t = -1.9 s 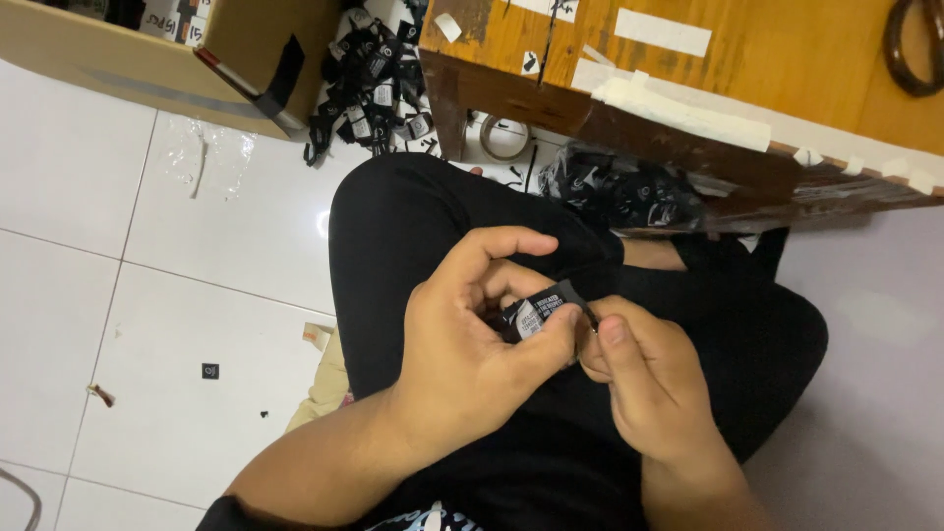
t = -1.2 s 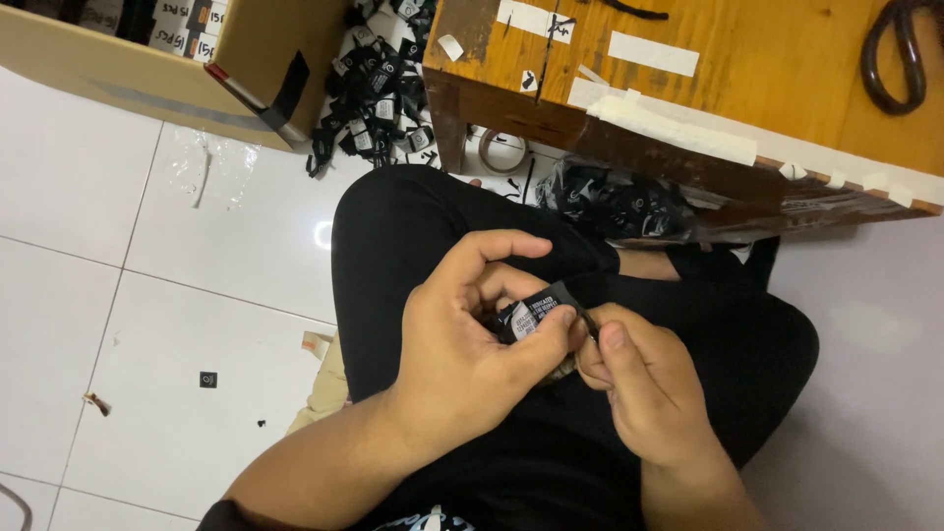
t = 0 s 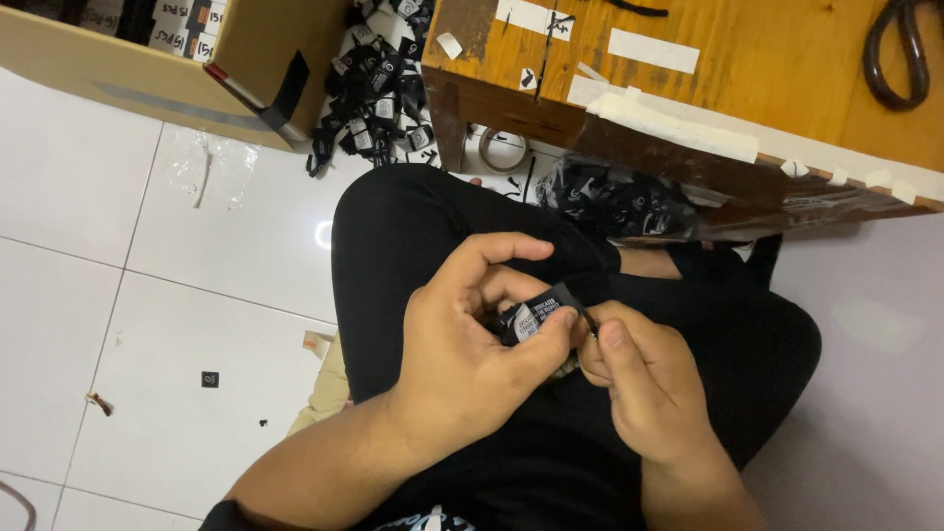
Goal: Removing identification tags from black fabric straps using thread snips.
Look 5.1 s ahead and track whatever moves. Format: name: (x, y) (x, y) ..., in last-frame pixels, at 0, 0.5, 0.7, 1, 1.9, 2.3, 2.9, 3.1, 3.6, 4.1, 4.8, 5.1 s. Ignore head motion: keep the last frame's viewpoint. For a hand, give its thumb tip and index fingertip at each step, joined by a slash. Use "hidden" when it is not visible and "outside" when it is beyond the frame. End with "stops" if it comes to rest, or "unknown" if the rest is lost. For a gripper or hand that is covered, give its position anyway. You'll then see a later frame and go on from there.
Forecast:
black fabric strap with printed tags: (540, 311) (539, 312) (538, 312) (538, 312) (539, 313) (538, 318) (586, 321) (594, 325) (569, 328) (569, 306) (566, 299) (574, 300)
black thread snips: (593, 324) (592, 325) (590, 325) (588, 323) (589, 321) (604, 317) (644, 316) (667, 327) (661, 352) (639, 323) (645, 313) (644, 309)
left hand: (566, 323)/(544, 251) (567, 325)/(546, 252) (565, 324)/(543, 251) (565, 322)/(543, 253) (564, 321)/(542, 253) (568, 325)/(551, 257) (578, 366)/(589, 378) (600, 413)/(589, 390) (576, 350)/(568, 311) (565, 320)/(556, 306) (557, 297)/(552, 281) (563, 303)/(554, 287)
right hand: (612, 325)/(575, 355) (609, 327)/(572, 354) (607, 326)/(569, 353) (604, 326)/(575, 360) (605, 323)/(566, 351) (627, 314)/(578, 335) (612, 329)/(586, 318) (614, 337)/(606, 322) (598, 352)/(598, 338) (585, 331)/(579, 311) (585, 317)/(598, 277) (592, 316)/(592, 281)

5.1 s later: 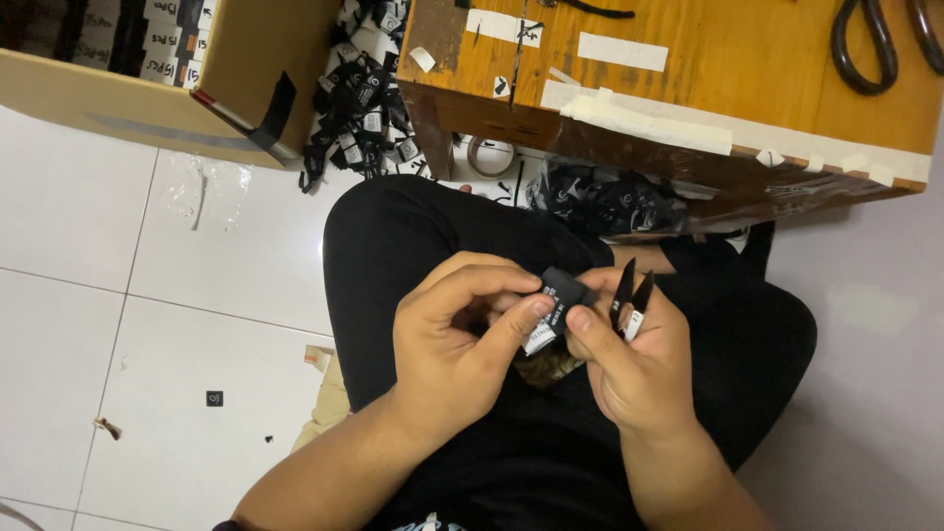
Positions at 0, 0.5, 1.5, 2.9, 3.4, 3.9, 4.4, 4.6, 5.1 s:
black fabric strap with printed tags: (558, 304) (549, 305) (542, 305) (520, 326) stops
black thread snips: (628, 308) (642, 305) (634, 308) (618, 330) (580, 349) (575, 343) stops
left hand: (545, 307)/(535, 292) (540, 304)/(537, 273) (541, 316)/(525, 251) (546, 336)/(546, 332) stops
right hand: (579, 319)/(577, 284) (585, 313)/(595, 280) (593, 316)/(580, 291) (634, 322)/(574, 309) (594, 345)/(556, 367) (591, 345)/(556, 371) stops

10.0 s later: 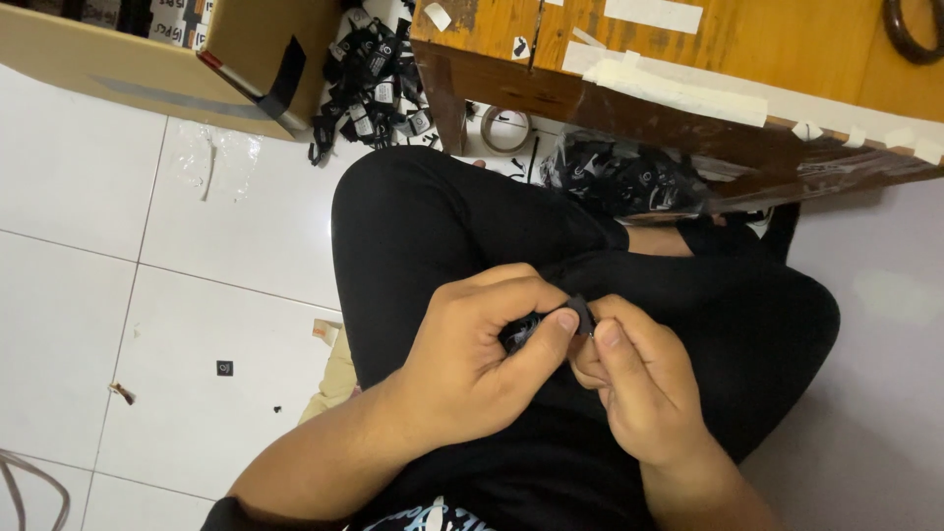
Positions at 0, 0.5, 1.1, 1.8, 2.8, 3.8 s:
black fabric strap with printed tags: (543, 319) (542, 319) (540, 318) (541, 319) (538, 323) (594, 312)
black thread snips: (592, 329) (591, 328) (588, 322) (589, 326) (628, 304) (660, 353)
left hand: (567, 323)/(574, 329) (566, 324)/(573, 333) (563, 325)/(570, 334) (564, 325)/(571, 333) (560, 328)/(580, 321) (577, 337)/(555, 312)
right hand: (604, 326)/(576, 352) (601, 325)/(567, 349) (600, 325)/(572, 350) (600, 328)/(569, 354) (628, 314)/(583, 302) (603, 338)/(604, 331)

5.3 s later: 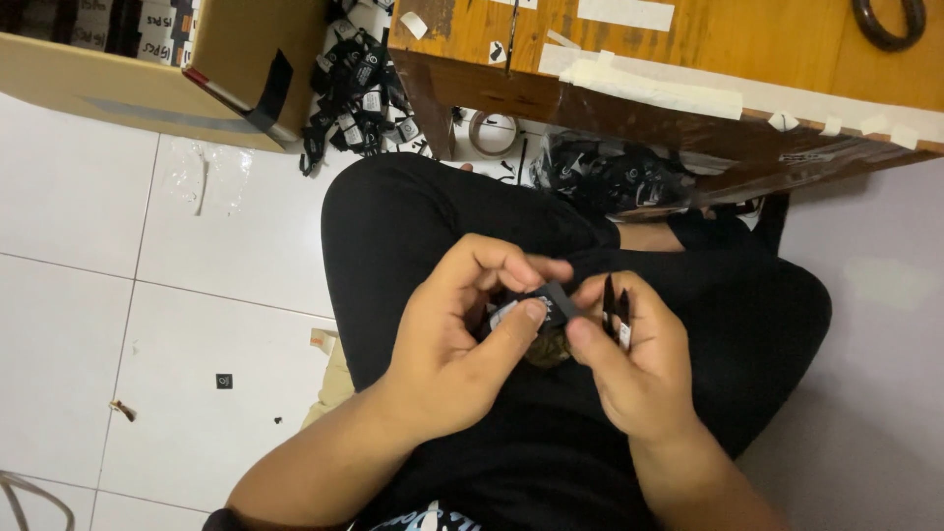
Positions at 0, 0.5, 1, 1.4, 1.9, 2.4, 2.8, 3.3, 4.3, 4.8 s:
black fabric strap with printed tags: (543, 308) (516, 315) (512, 328) (510, 325) (511, 325) (510, 325) (511, 327) (516, 329) (519, 317) (515, 347)
black thread snips: (617, 319) (589, 344) (573, 344) (568, 341) (568, 338) (566, 331) (569, 338) (571, 338) (583, 326) (612, 315)
left hand: (535, 317)/(533, 282) (544, 323)/(529, 284) (538, 332)/(541, 279) (536, 327)/(531, 273) (538, 327)/(528, 272) (538, 323)/(524, 272) (538, 330)/(527, 271) (536, 325)/(521, 295) (529, 317)/(513, 292) (533, 345)/(529, 316)
right hand: (577, 329)/(575, 303) (608, 326)/(550, 348) (591, 334)/(564, 374) (586, 335)/(557, 370) (584, 334)/(555, 368) (581, 330)/(562, 372) (585, 331)/(555, 366) (587, 332)/(552, 366) (610, 319)/(555, 342) (579, 336)/(563, 321)

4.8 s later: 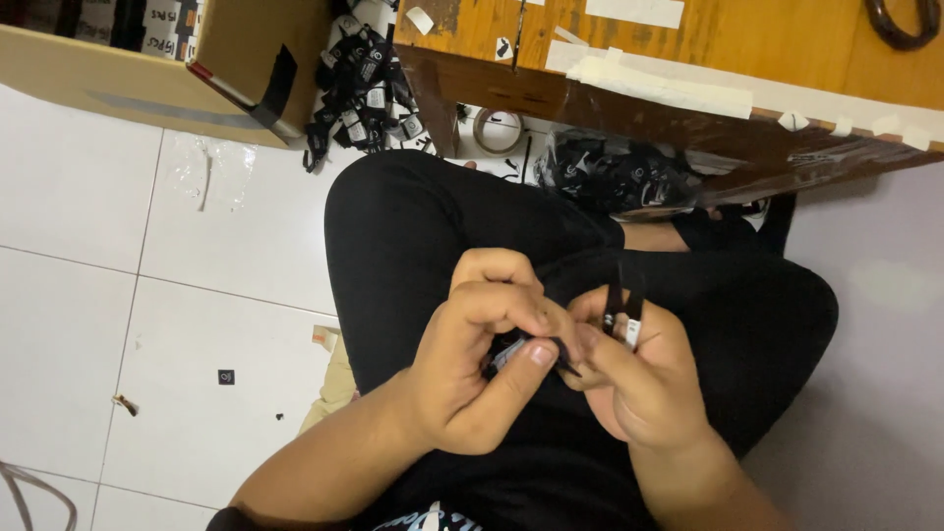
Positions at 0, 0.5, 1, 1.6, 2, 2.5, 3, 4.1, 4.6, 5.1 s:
black fabric strap with printed tags: (525, 350) (550, 329) (569, 319) (555, 306) (540, 312) (534, 319) (530, 320) (526, 319) (529, 321) (534, 322)
black thread snips: (622, 317) (645, 334) (643, 323) (630, 306) (608, 326) (599, 340) (591, 333) stops
left hand: (543, 348)/(541, 319) (572, 351)/(573, 308) (569, 339)/(556, 324) (563, 328)/(545, 314) (560, 327)/(536, 274) (557, 327)/(539, 258) (556, 324)/(540, 251) (551, 324)/(531, 250) (549, 327)/(534, 253) (556, 328)/(539, 259)
right hand: (588, 338)/(572, 323) (597, 349)/(588, 341) (594, 348)/(593, 315) (586, 320)/(580, 306) (625, 334)/(574, 333) (618, 328)/(563, 353) (606, 327)/(570, 359) stops

